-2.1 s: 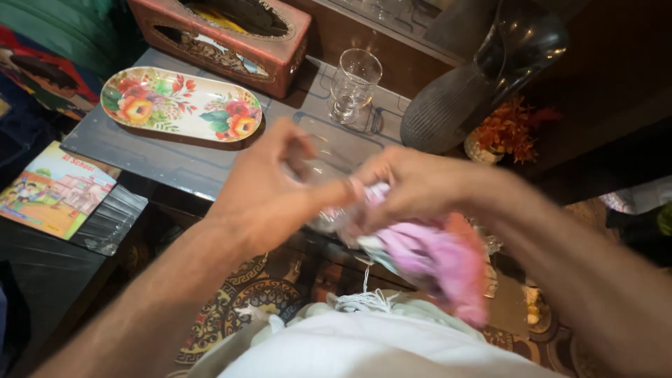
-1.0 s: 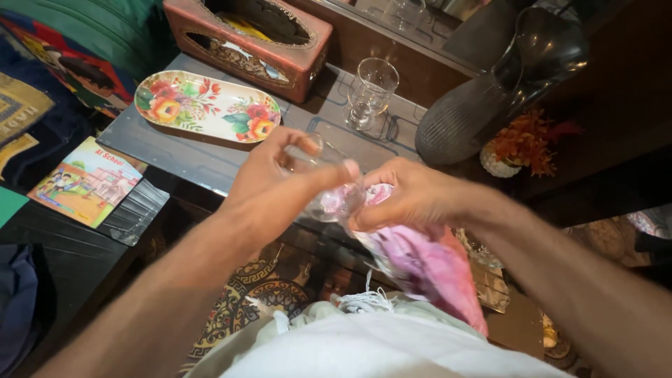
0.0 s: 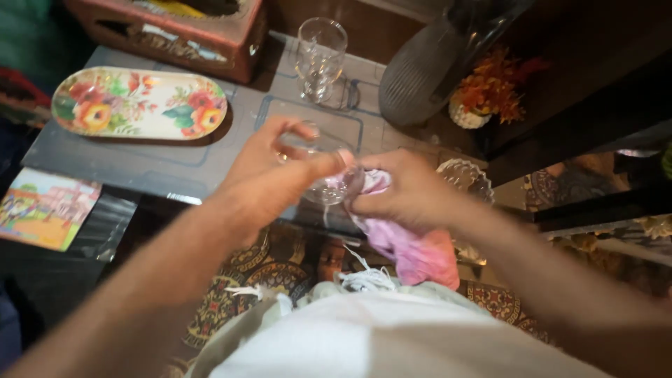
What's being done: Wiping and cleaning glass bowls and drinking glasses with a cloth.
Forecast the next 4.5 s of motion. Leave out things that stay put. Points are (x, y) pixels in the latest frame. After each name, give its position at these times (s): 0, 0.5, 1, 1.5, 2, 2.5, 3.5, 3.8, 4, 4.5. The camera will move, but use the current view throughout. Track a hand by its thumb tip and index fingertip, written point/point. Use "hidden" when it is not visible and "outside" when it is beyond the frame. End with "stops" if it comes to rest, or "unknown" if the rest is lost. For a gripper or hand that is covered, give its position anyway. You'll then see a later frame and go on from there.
clear footed glass with red sticker: (326, 171) (336, 188) (310, 171) (322, 160) (313, 152) (307, 120) (328, 134) (319, 138) (320, 149) (322, 148)
pink patterned cloth: (407, 242) (418, 238) (371, 197) (386, 194) (379, 191) (384, 177) (390, 183) (375, 196) (376, 202) (366, 210)
left hand: (344, 163)/(313, 139) (344, 161)/(319, 165) (277, 143)/(315, 175) (284, 135)/(324, 173) (274, 124)/(316, 160) (264, 102)/(317, 144) (306, 107)/(329, 128) (305, 105)/(317, 127) (325, 122)/(336, 125) (283, 92)/(327, 126)
right hand: (354, 210)/(345, 192) (370, 220)/(350, 214) (364, 149)/(374, 100) (387, 133)/(375, 123) (378, 118)/(361, 103) (430, 99)/(424, 95) (410, 94)/(397, 109) (381, 112)/(380, 139) (362, 120)/(352, 131) (358, 132)/(342, 124)

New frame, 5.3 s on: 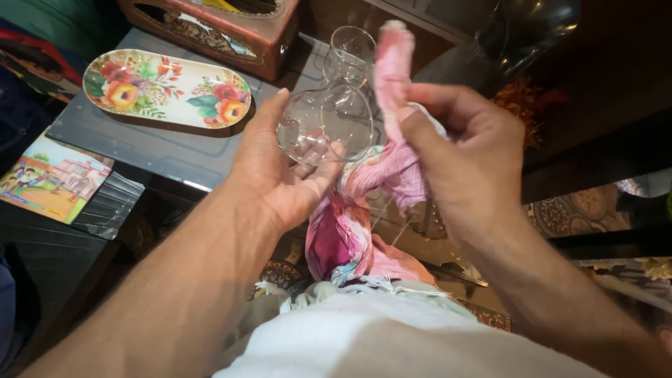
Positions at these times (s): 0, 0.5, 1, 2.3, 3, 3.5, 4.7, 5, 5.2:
clear footed glass with red sticker: (323, 126) (300, 133) (259, 121) (244, 103) (279, 139) (311, 154) (315, 176) (307, 170) (298, 171)
pink patterned cloth: (362, 194) (331, 230) (301, 212) (319, 185) (318, 228) (323, 239) (329, 247) stops
left hand: (279, 92)/(312, 129) (266, 99)/(302, 105) (198, 76)/(267, 112) (193, 80)/(241, 96) (250, 94)/(284, 125) (291, 108)/(319, 135) (297, 137)/(314, 166) (289, 127)/(312, 147) (274, 135)/(317, 156)
right hand: (405, 113)/(402, 94) (300, 185)/(284, 166) (271, 158)/(267, 136) (327, 86)/(318, 82) (319, 149)/(318, 126) (349, 189)/(313, 177) (331, 227)/(280, 186) (309, 220)/(269, 168) (303, 214)/(282, 180)

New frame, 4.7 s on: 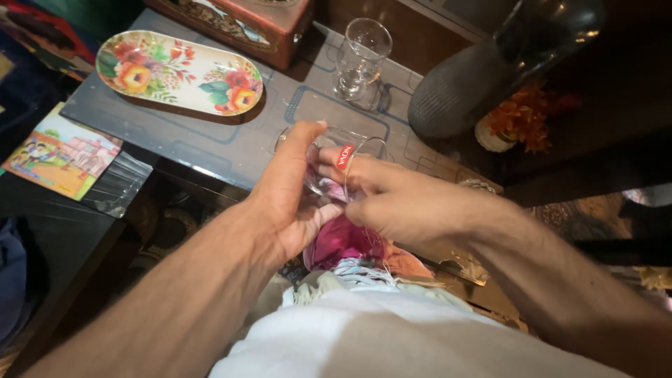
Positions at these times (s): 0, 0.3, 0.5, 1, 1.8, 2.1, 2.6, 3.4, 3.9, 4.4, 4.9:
clear footed glass with red sticker: (334, 165) (327, 157) (317, 159) (310, 147) (306, 153) (301, 143) (309, 140) (322, 145) (315, 140) (290, 139) (293, 139)
pink patterned cloth: (346, 237) (343, 235) (344, 235) (358, 191) (334, 226) (332, 223) (336, 218) (353, 201) (342, 199) (325, 186) (326, 190)
left hand: (318, 123)/(334, 154) (311, 113)/(333, 134) (295, 120)/(336, 144) (277, 117)/(310, 141) (276, 117)/(318, 135) (272, 107)/(320, 107) (282, 90)/(345, 118) (313, 103)/(330, 110) (303, 78)/(315, 111) (275, 95)/(285, 107) (270, 98)/(286, 118)
right hand: (350, 218)/(298, 173) (331, 209)/(291, 154) (323, 202)/(301, 167) (372, 122)/(357, 99) (321, 192)/(304, 160) (305, 182)/(302, 162) (316, 163)/(305, 143) (345, 123)/(324, 125) (331, 137)/(327, 151) (313, 100)/(294, 114) (324, 109)/(300, 123)

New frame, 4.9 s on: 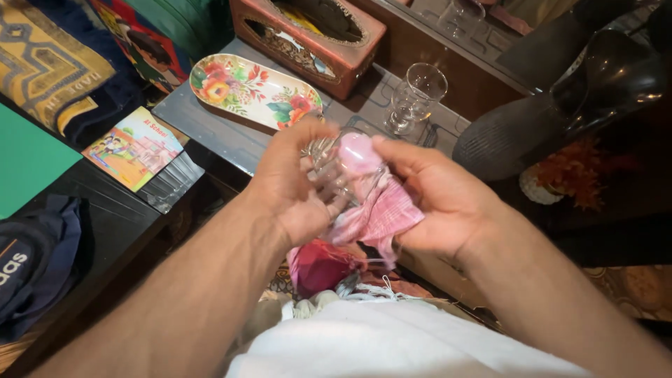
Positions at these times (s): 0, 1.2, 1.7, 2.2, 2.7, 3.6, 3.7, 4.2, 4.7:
clear footed glass with red sticker: (344, 165) (364, 173) (375, 170) (373, 175) (377, 183) (378, 179) (377, 177) (372, 172) (329, 149)
pink patterned cloth: (368, 215) (381, 230) (386, 224) (387, 231) (393, 235) (367, 262) (366, 261) (362, 258) (358, 224)
left hand: (331, 127)/(339, 146) (365, 128)/(362, 152) (365, 141)/(367, 154) (374, 122)/(374, 149) (379, 143)/(374, 170) (356, 133)/(376, 180) (356, 136)/(371, 184) (356, 139)/(362, 170) (315, 123)/(324, 135)
right hand: (377, 142)/(353, 152) (387, 160)/(369, 164) (410, 146)/(382, 159) (397, 165)/(378, 163) (407, 162)/(383, 169) (382, 213)/(376, 200) (378, 206)/(364, 205) (372, 208)/(359, 208) (345, 164)/(333, 162)

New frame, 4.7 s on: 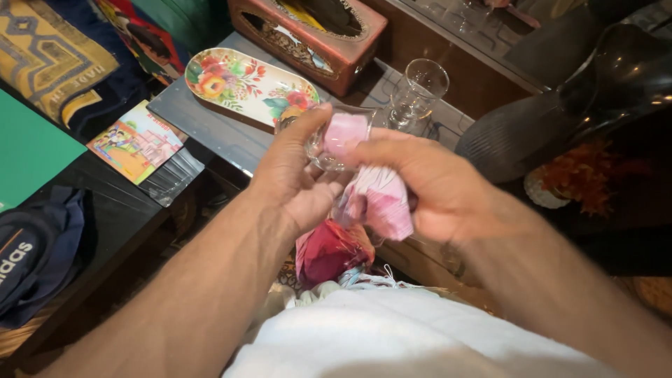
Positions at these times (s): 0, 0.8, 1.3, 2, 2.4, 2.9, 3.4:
clear footed glass with red sticker: (336, 136) (310, 117) (370, 134) (379, 131) (402, 146) (382, 161) (370, 171)
pink patterned cloth: (362, 210) (393, 206) (390, 203) (386, 213) (385, 224) (367, 234) (362, 243)
left hand: (323, 108)/(331, 122) (273, 98)/(330, 127) (333, 102)/(375, 131) (354, 85)/(399, 116) (389, 74)/(403, 136) (370, 107)/(378, 160) (356, 129)/(366, 175)
right hand: (351, 149)/(339, 148) (437, 110)/(417, 125) (412, 135)/(428, 144) (435, 131)/(437, 125) (453, 125)/(453, 112) (420, 139)/(418, 133) (402, 157)/(409, 151)

